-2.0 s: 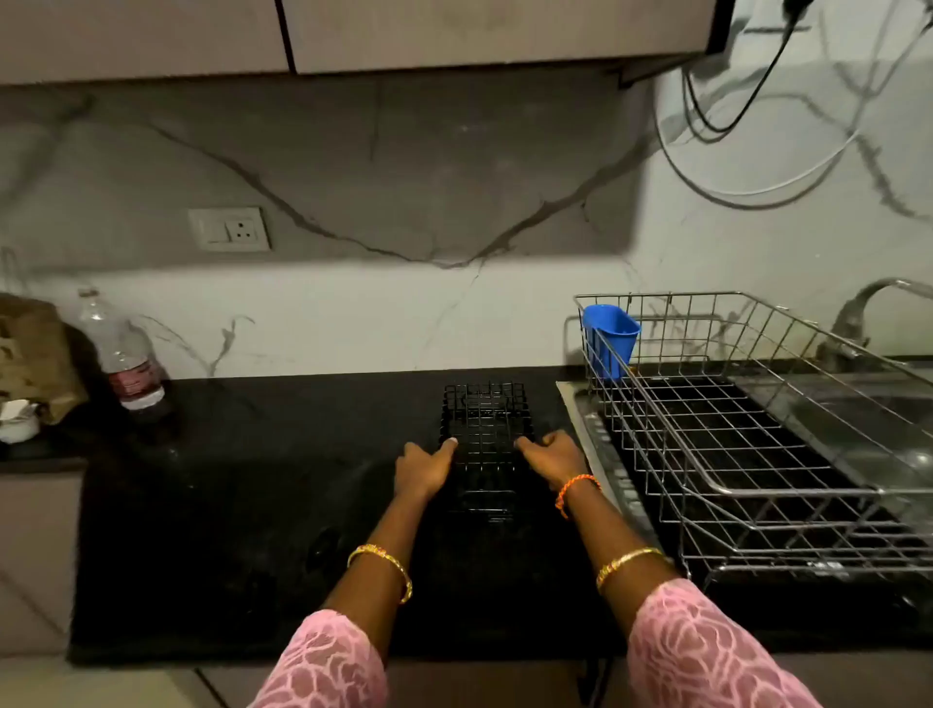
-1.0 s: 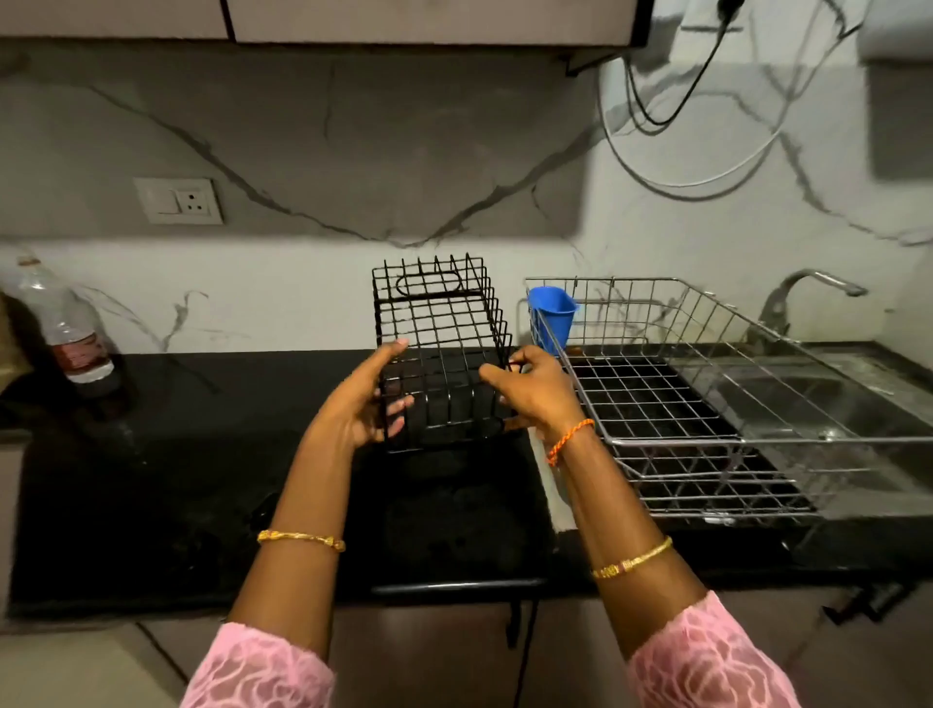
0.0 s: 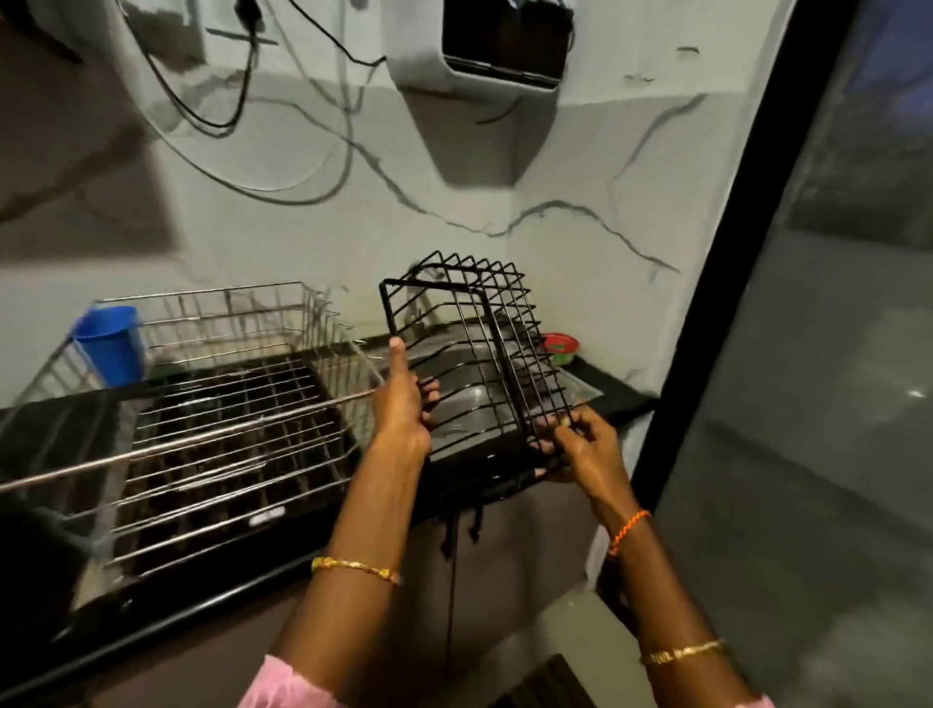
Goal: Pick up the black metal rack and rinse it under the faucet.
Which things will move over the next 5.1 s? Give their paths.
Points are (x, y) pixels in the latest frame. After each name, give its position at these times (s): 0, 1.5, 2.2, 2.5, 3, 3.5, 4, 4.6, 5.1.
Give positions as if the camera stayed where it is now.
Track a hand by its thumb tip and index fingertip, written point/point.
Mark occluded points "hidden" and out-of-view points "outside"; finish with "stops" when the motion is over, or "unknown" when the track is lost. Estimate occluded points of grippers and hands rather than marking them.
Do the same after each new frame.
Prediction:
black wire rack: (481, 372) (462, 359) (457, 358) (457, 349) (439, 359) (438, 366) (450, 371) (452, 359) (439, 364)
chrome faucet handle: (408, 326) (408, 326) (408, 326) (408, 326) (413, 325) (407, 324) (429, 300) stops
left hand: (398, 336)/(425, 366) (432, 330)/(444, 332) (416, 331)/(428, 323) (411, 331)/(423, 322) (395, 348)/(408, 338) (394, 356)/(404, 348) (399, 369)/(409, 362) (403, 355)/(413, 355) (390, 386)/(402, 378)
right hand: (546, 430)/(558, 432) (472, 351)/(467, 360) (470, 343)/(463, 352) (459, 339)/(456, 351) (411, 309)/(408, 321) (404, 328)/(407, 332) (428, 318)/(421, 320) (462, 322)/(471, 337) (457, 320)/(456, 337)

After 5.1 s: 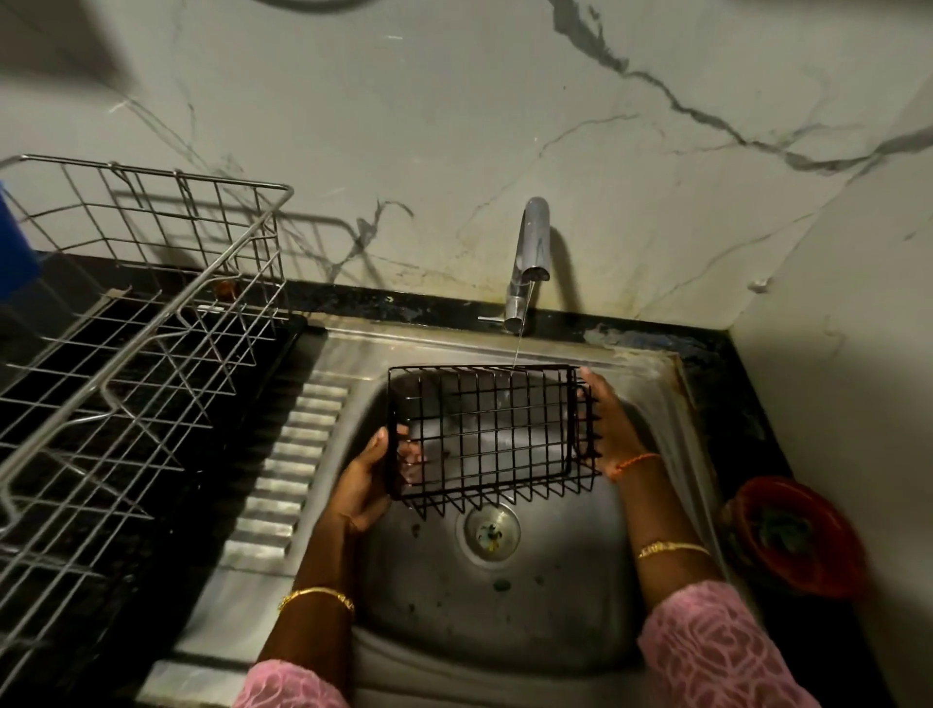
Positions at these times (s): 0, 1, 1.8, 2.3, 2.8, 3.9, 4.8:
black wire rack: (493, 435) (491, 419) (526, 406) (541, 417) (539, 415) (500, 416) (491, 448)
left hand: (387, 435)/(411, 432) (430, 462)/(485, 487) (439, 440)/(492, 476) (450, 374)/(469, 427) (480, 327)/(484, 347) (447, 343)/(459, 332) (433, 390)/(453, 374)
right hand: (579, 365)/(571, 385) (531, 319)/(519, 312) (583, 317)/(581, 318) (638, 368)/(624, 382) (618, 436)/(584, 468) (556, 433)/(551, 462) (494, 338)/(495, 316)

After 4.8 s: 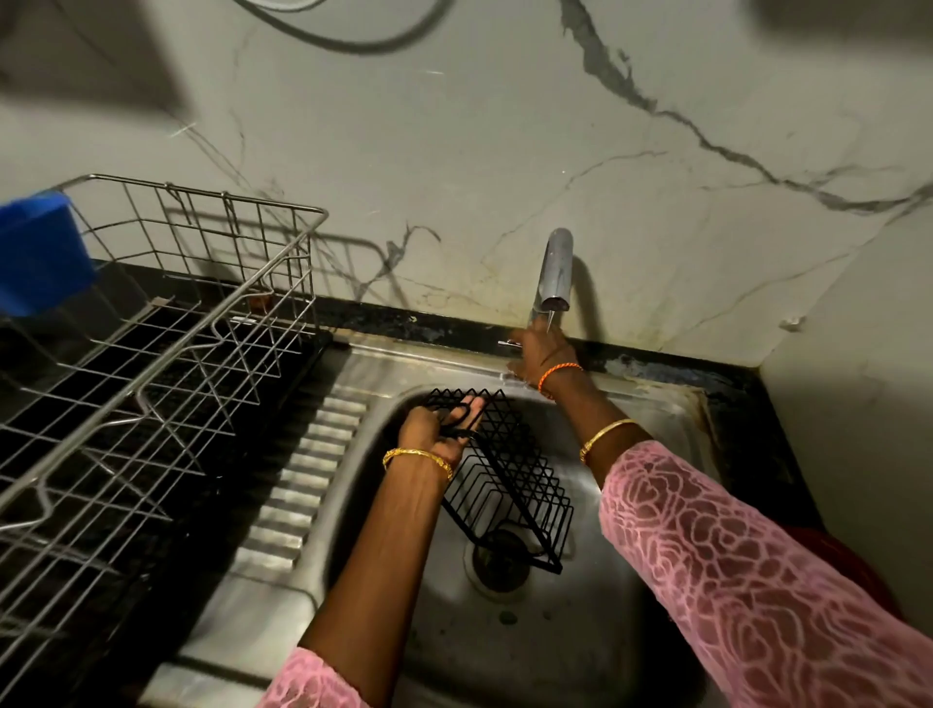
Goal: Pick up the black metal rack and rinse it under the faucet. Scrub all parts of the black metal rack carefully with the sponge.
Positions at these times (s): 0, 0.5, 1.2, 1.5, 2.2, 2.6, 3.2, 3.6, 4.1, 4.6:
black wire rack: (503, 474) (512, 489) (512, 542) (531, 539) (533, 532) (532, 540) (528, 534) (504, 558) (496, 555) (489, 542)
small green sponge: (815, 590) (815, 590) (815, 590) hidden hidden hidden (633, 472) (544, 445) (533, 425) (522, 431)
left hand: (448, 412)/(469, 397) (455, 434)/(470, 421) (484, 453)/(506, 471) (505, 464)/(526, 483) (508, 464)/(522, 487) (511, 469)/(524, 495) (484, 430)/(523, 495) (447, 404)/(538, 491) (427, 388)/(539, 463) (420, 387)/(527, 444)
right hand: (512, 363)/(515, 341) (532, 334)/(531, 333) (704, 518)/(695, 515) (785, 587)/(798, 566) (741, 544)/(753, 555) (780, 525)/(784, 566) (646, 493)/(655, 468) (553, 455)/(545, 438) (539, 432)/(526, 417) (511, 448)/(497, 439)

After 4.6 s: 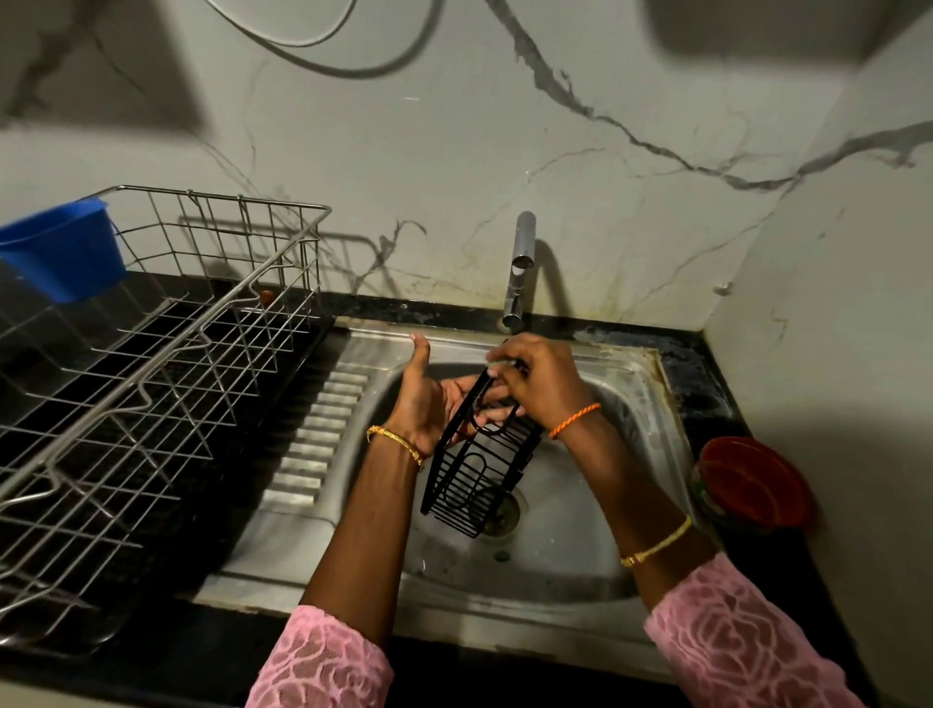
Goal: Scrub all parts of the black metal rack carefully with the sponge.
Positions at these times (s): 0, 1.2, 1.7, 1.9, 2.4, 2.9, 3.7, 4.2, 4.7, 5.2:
black wire rack: (481, 453) (485, 419) (497, 414) (492, 429) (489, 433) (493, 425) (498, 406) (500, 418) stops
small green sponge: (503, 363) (462, 423) (471, 398) (484, 375) (511, 328) (501, 364) (482, 428) (489, 417) (512, 383) (521, 360)
left hand: (419, 330)/(508, 376) (410, 317)/(504, 353) (431, 311)/(517, 356) (448, 317)/(525, 365) (479, 363)/(511, 372) (489, 368)/(519, 373) (481, 355)/(509, 354) (494, 359)/(500, 345) (490, 364)/(514, 359) (490, 367)/(517, 365)
right hand: (495, 373)/(482, 367) (470, 413)/(455, 401) (492, 399)/(464, 390) (520, 341)/(495, 332) (522, 334)/(501, 327) (534, 364)/(502, 343) (506, 428)/(471, 415) (525, 428)/(495, 421) (544, 409)/(508, 396) (550, 386)/(516, 374)

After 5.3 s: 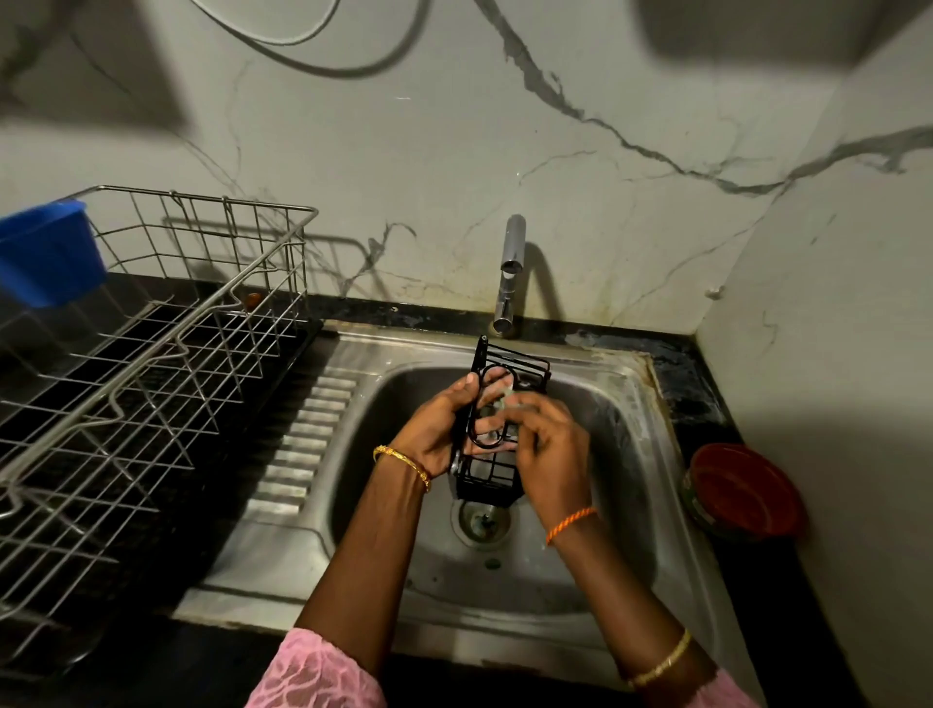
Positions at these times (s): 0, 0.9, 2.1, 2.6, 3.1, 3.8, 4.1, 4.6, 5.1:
black wire rack: (496, 426) (492, 456) (487, 437) (487, 430) (487, 432) (485, 433) (483, 425) (502, 417) (491, 429)
small green sponge: (503, 403) (484, 408) hidden (493, 363) (492, 350) (535, 357) (548, 351) (562, 345) (512, 365)
left hand: (479, 378)/(508, 374) (467, 380)/(515, 389) (483, 359)/(504, 381) (478, 350)/(497, 373) (477, 360)/(491, 383) (477, 357)/(493, 377) (475, 362)/(484, 363) (469, 362)/(486, 386) (459, 365)/(472, 390)
right hand: (534, 423)/(497, 411) (494, 427)/(478, 407) (512, 377)/(502, 370) (509, 371)/(502, 360) (498, 359)/(497, 346) (512, 371)/(509, 356) (527, 359)/(528, 340) (545, 346)/(544, 333) (532, 380)/(519, 370)

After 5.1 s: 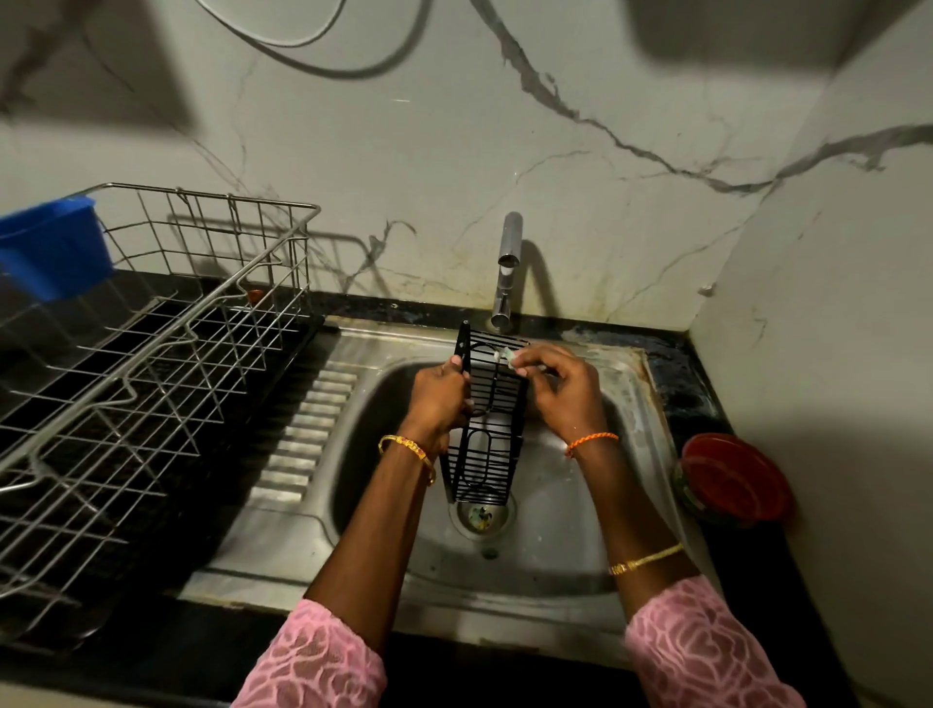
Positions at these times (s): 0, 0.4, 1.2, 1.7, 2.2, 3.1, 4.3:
black wire rack: (488, 418) (489, 420) (474, 413) (466, 422) (464, 415) (463, 435) (485, 442)
small green sponge: (509, 356) (507, 356) (513, 351) (484, 373) (510, 367) (492, 383) (474, 411)
left hand: (458, 356)/(470, 379) (460, 356)/(471, 379) (445, 353)/(455, 376) (442, 353)/(451, 378) (435, 345)/(443, 369) (436, 359)/(446, 384) (464, 368)/(474, 392)
right hand: (528, 370)/(516, 360) (526, 364)/(511, 355) (508, 360)/(509, 343) (496, 377)/(486, 369) (512, 377)/(509, 361) (494, 386)/(492, 367) (496, 420)/(475, 405)

